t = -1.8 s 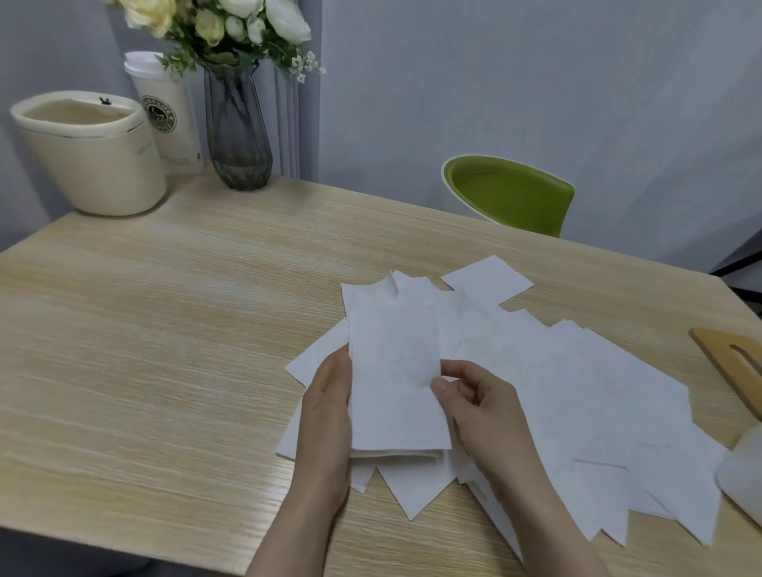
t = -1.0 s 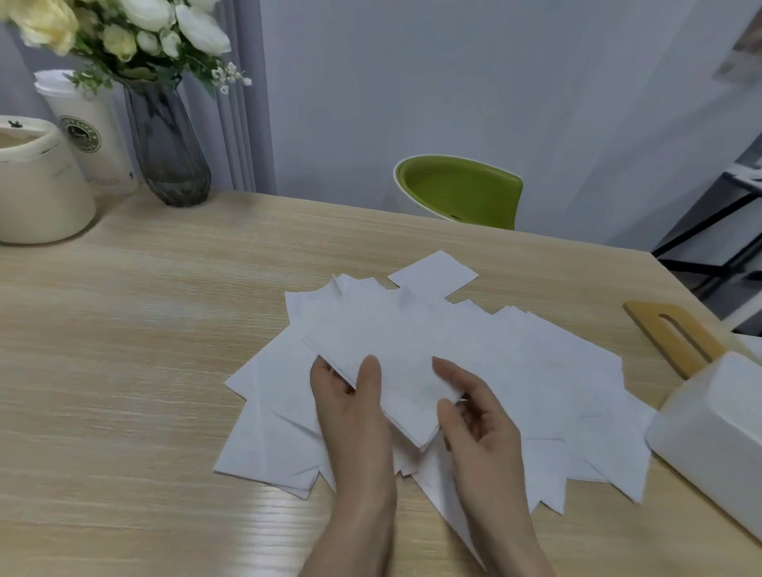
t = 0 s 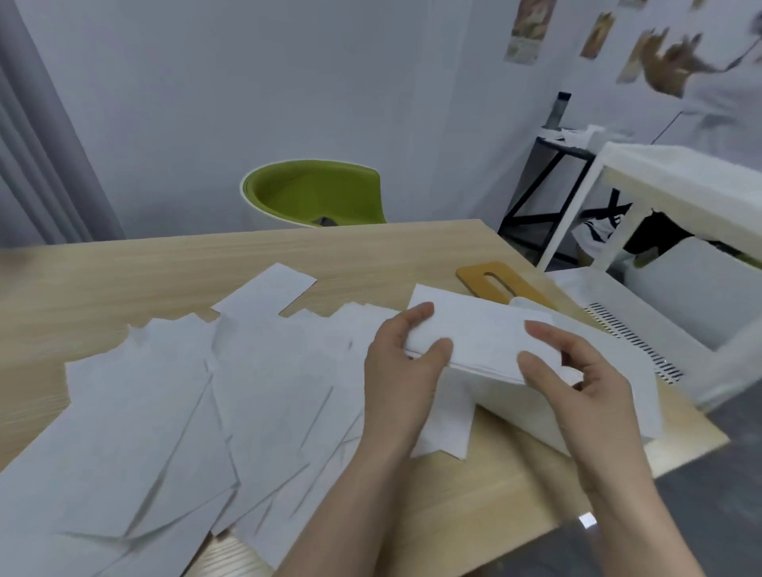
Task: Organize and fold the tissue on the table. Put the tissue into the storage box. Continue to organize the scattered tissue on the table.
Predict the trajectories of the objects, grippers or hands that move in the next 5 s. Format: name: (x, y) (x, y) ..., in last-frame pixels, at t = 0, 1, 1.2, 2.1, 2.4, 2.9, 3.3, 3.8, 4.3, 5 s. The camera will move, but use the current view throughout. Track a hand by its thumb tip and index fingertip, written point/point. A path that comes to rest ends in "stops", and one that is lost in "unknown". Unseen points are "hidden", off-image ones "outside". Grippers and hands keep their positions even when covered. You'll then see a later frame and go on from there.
stack of white tissues: (482, 335) (574, 367) (571, 370) (529, 376) stops
stack of white tissues: hidden hidden hidden hidden (288, 419) (270, 405) (332, 380) (326, 415) (235, 461) (178, 469)
left hand: (447, 339)/(434, 300) (547, 344)/(524, 365) (544, 344)/(511, 374) (420, 366)/(431, 337) (252, 418)/(266, 386) (229, 443)/(230, 410) (224, 438)/(228, 402) (281, 419)/(275, 396) (206, 454)/(211, 433) (145, 465)/(155, 441)
right hand: (522, 353)/(528, 322) (603, 376)/(589, 392) (604, 373)/(591, 404) (514, 377)/(497, 364) (358, 410)/(346, 391) (282, 417)/(299, 394) (369, 357)/(363, 380) (355, 373)/(342, 376) (278, 409)/(269, 406) (268, 417)/(266, 425)

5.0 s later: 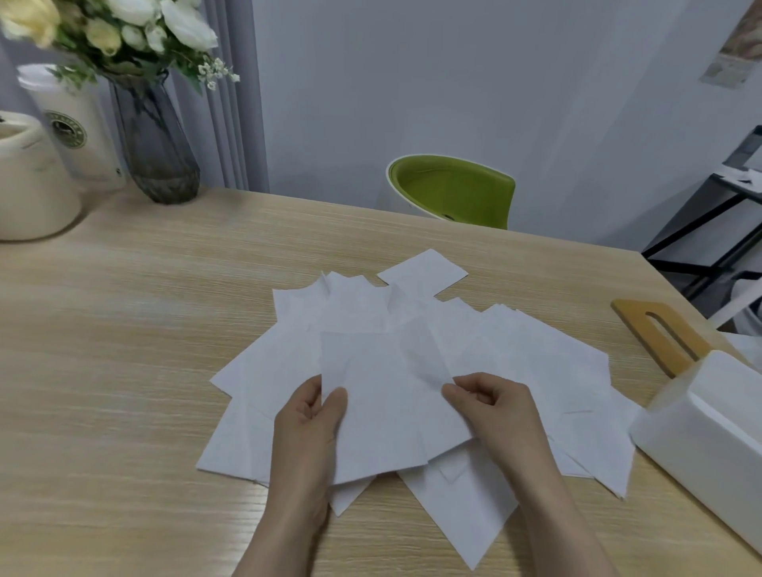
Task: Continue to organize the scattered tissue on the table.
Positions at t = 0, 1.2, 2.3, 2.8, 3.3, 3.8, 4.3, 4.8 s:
stack of white tissues: (371, 404) (394, 409) (413, 419) (412, 421) (411, 420) (406, 419) (412, 413) (418, 409)
white tissue: (431, 387) (394, 406) hidden hidden hidden hidden hidden hidden
white tissue: hidden hidden (490, 397) (490, 397) (495, 392) (497, 381) (414, 410) hidden
left hand: (345, 392)/(356, 375) (351, 387)/(381, 381) (385, 400)/(402, 385) (385, 402)/(400, 385) (383, 400)/(398, 384) (380, 400)/(394, 378) (369, 380)/(401, 372) (378, 383)/(399, 367)
right hand: (442, 387)/(440, 394) (428, 407)/(419, 398) (508, 410)/(537, 376) (492, 408)/(513, 374) (497, 400)/(490, 375) (522, 375)/(524, 331) (437, 395)/(424, 360) (441, 392)/(468, 337)

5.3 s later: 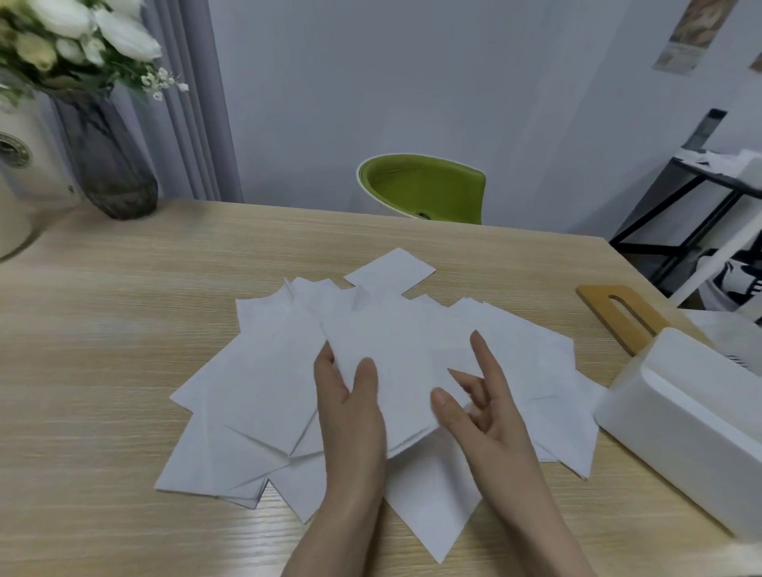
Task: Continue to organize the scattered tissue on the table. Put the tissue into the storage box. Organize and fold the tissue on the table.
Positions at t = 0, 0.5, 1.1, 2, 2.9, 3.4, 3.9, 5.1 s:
stack of white tissues: (383, 375) (442, 387) (557, 380) (758, 402) (724, 429) (720, 430) (725, 411) hidden
left hand: (366, 358)/(348, 327) (398, 353)/(376, 318) (508, 361)/(515, 332) (705, 375)/(718, 356) (700, 388)/(678, 384) (707, 397)/(683, 383) (670, 382)/(678, 358) (251, 409)/(264, 370)
right hand: (429, 399)/(468, 327) (494, 382)/(494, 327) (598, 394)/(599, 374) outside outside/(754, 446) outside/(756, 425) (747, 423)/(755, 394) (367, 402)/(356, 376)

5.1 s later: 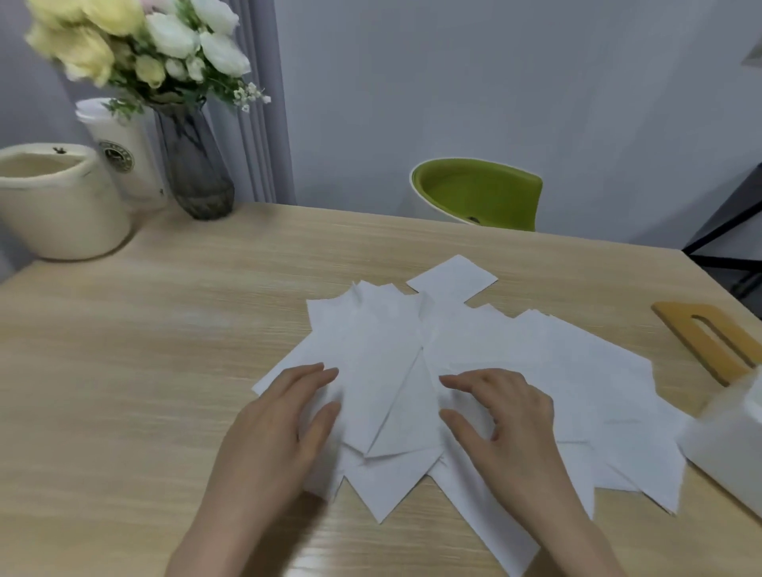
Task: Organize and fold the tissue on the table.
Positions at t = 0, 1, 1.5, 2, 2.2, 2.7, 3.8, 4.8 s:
stack of white tissues: (375, 375) (372, 367) (382, 400) (334, 412) (335, 412) (338, 411) (343, 413) (375, 396)
white tissue: hidden hidden hidden hidden hidden hidden (472, 370) (503, 380)
left hand: (338, 408)/(343, 371) (325, 420)/(326, 410) (364, 392)/(364, 373) (312, 409)/(321, 390) (313, 409)/(320, 387) (312, 401)/(322, 385) (313, 402)/(327, 390) (344, 384)/(357, 371)
right hand: (445, 410)/(432, 383) (401, 377)/(395, 397) (418, 405)/(403, 411) (437, 397)/(442, 369) (423, 389)/(432, 370) (441, 378)/(435, 378) (493, 374)/(483, 379) (521, 383)/(513, 380)

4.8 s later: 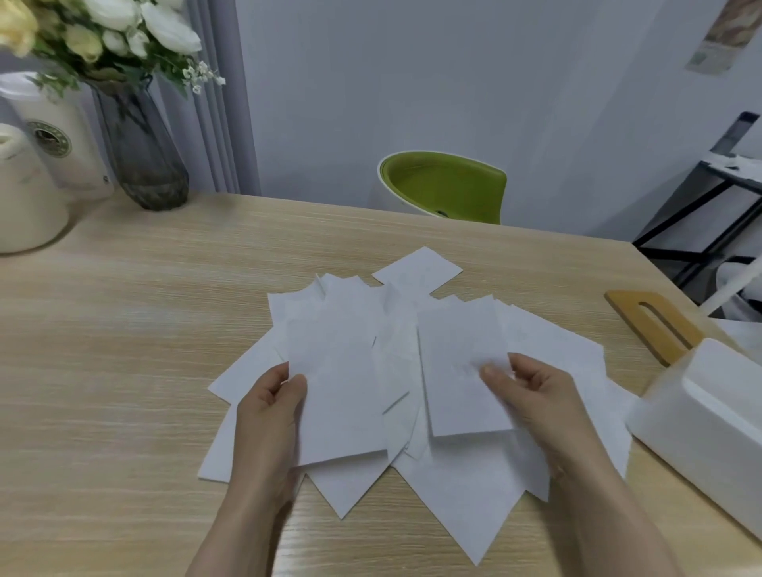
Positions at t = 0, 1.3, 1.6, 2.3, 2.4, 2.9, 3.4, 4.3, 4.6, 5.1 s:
stack of white tissues: (337, 390) (352, 402) (358, 398) (355, 400) (354, 399) (354, 400) (354, 400) (394, 408) stops
white tissue: (464, 369) (437, 370) (371, 391) hidden hidden hidden hidden hidden hidden hidden
white tissue: hidden hidden (476, 386) (476, 386) (476, 386) (476, 386) (479, 383) (488, 372) (402, 403) (391, 404)
left hand: (305, 379)/(319, 366) (318, 388)/(336, 372) (314, 386)/(335, 370) (321, 386)/(335, 369) (318, 386)/(334, 369) (319, 388)/(334, 370) (321, 388)/(335, 372) (358, 398)/(369, 373) (351, 389)/(367, 373) (352, 382)/(369, 371)
right hand: (482, 372)/(474, 369) (463, 368)/(452, 364) (399, 385)/(389, 385) (388, 386)/(380, 382) (417, 376)/(410, 366) (483, 369)/(483, 338) (509, 348)/(497, 352) (516, 385)/(516, 375) (439, 412)/(430, 407) (426, 410)/(418, 402)

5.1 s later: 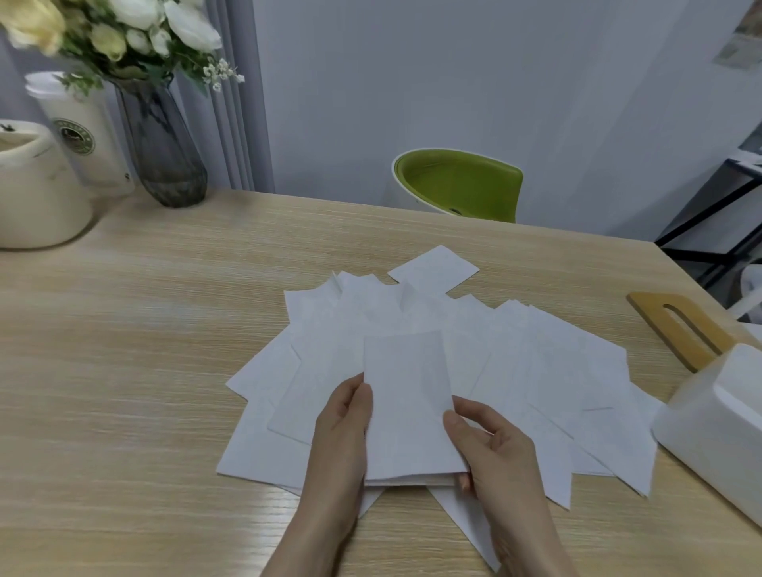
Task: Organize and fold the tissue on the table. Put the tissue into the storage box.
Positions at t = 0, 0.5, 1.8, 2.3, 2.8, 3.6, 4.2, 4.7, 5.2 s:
stack of white tissues: (411, 407) (399, 387) (547, 397) outside outside outside outside stops
left hand: (369, 382)/(386, 371) (363, 378)/(373, 355) (492, 378)/(506, 346) (726, 381)/(743, 348) outside outside/(761, 413) outside (627, 393)/(652, 371) (425, 388)/(428, 359)
right hand: (444, 411)/(436, 403) (447, 412)/(461, 380) (587, 416)/(582, 389) outside outside outside outside (709, 432)/(689, 407) (526, 411)/(505, 378)

